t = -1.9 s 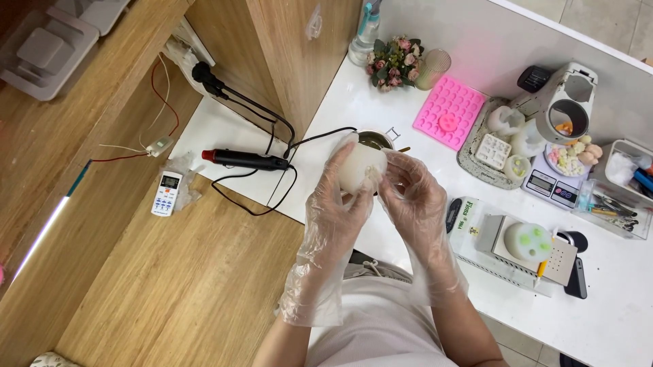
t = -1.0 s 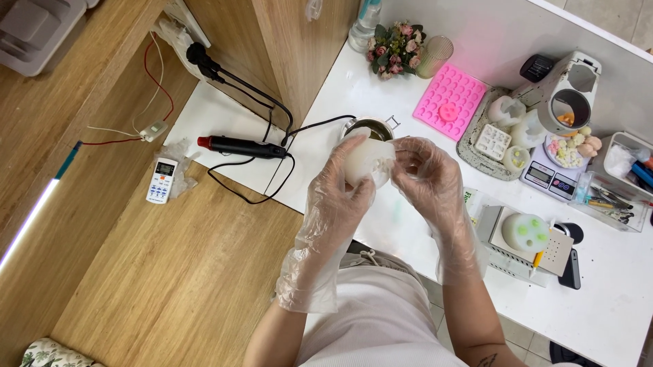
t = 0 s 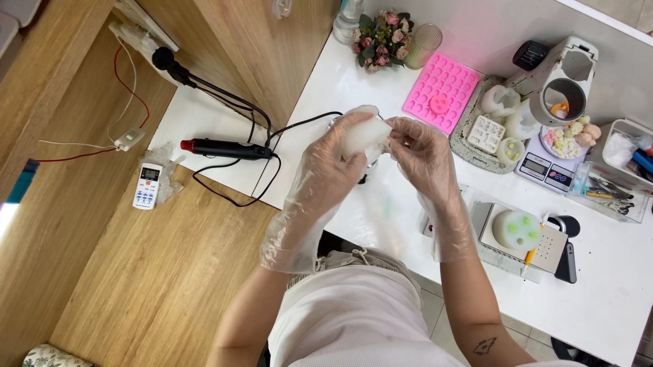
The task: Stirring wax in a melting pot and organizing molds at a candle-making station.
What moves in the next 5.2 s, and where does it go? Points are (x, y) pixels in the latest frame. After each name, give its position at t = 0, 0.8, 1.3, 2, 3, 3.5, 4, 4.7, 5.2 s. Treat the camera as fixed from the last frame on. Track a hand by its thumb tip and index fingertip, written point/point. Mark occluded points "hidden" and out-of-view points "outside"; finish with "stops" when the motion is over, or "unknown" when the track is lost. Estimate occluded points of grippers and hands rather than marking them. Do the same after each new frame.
round translucent white silicone mold: (365, 136) (374, 110) (367, 114) (306, 123) (320, 139) (325, 141) (326, 139) (308, 137) (312, 148)
left hand: (359, 154)/(367, 112) (374, 126)/(377, 78) (369, 131)/(373, 85) (310, 131)/(299, 95) (328, 142)/(313, 111) (335, 148)/(321, 116) (333, 148)/(321, 116) (308, 153)/(297, 113) (312, 181)/(303, 116)
right hand: (382, 142)/(382, 127) (389, 128)/(402, 105) (377, 136)/(377, 122) (357, 135)/(356, 131) (343, 151)/(340, 139) (340, 154)/(338, 142) (337, 148)/(339, 137) (372, 132)/(373, 129) (361, 142)/(367, 138)

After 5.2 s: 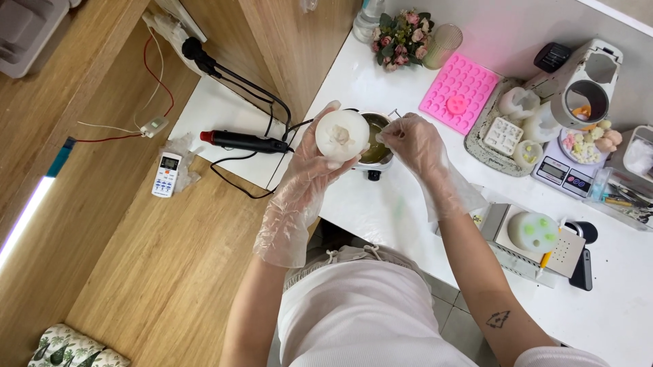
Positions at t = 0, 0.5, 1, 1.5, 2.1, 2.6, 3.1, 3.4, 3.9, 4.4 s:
round translucent white silicone mold: (342, 136) (351, 146) (368, 162) (371, 173) (379, 184) (382, 166) (381, 180) (380, 178) (367, 173) (371, 181)
left hand: (342, 166)/(333, 106) (347, 136)/(347, 130) (356, 136)/(361, 152) (358, 140)/(361, 162) (368, 144)/(379, 162) (365, 166)/(375, 141) (357, 147)/(376, 153) (361, 150)/(374, 148) (347, 163)/(360, 153) (344, 153)/(358, 176)
right hand: (383, 138)/(389, 135) (373, 132)/(365, 125) (389, 149)/(372, 154) (404, 159)/(380, 159) (406, 161)/(387, 161) (397, 176)/(411, 142) (403, 182)/(397, 148) (403, 192)/(399, 149) (393, 155)/(385, 163) (388, 179)/(389, 151)

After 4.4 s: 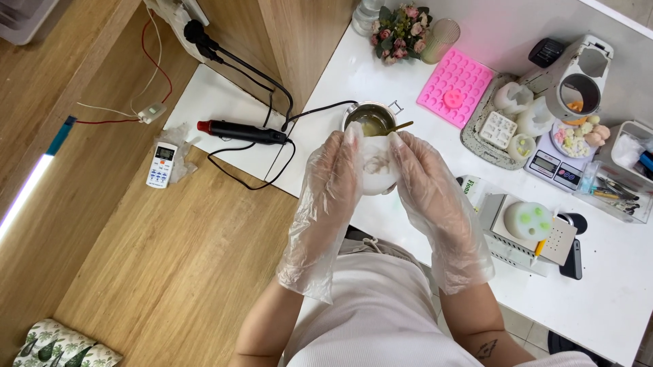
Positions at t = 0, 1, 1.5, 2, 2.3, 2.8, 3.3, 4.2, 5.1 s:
round translucent white silicone mold: (374, 165) (381, 176) (387, 150) (316, 181) (277, 200) (170, 84) hidden hidden outside
left hand: (348, 136)/(361, 160) (362, 147)/(380, 147) (341, 146)/(347, 121) (331, 210)/(289, 154) (293, 224)/(236, 190) (197, 243)/(151, 224) (201, 254)/(193, 240) (214, 247)/(221, 238) unknown
right hand: (392, 163)/(393, 136) (405, 162)/(393, 156) (413, 146)/(395, 142) (318, 197)/(315, 156) (271, 245)/(258, 169) (159, 108)/(145, 60) outside outside (302, 119)/(298, 100)

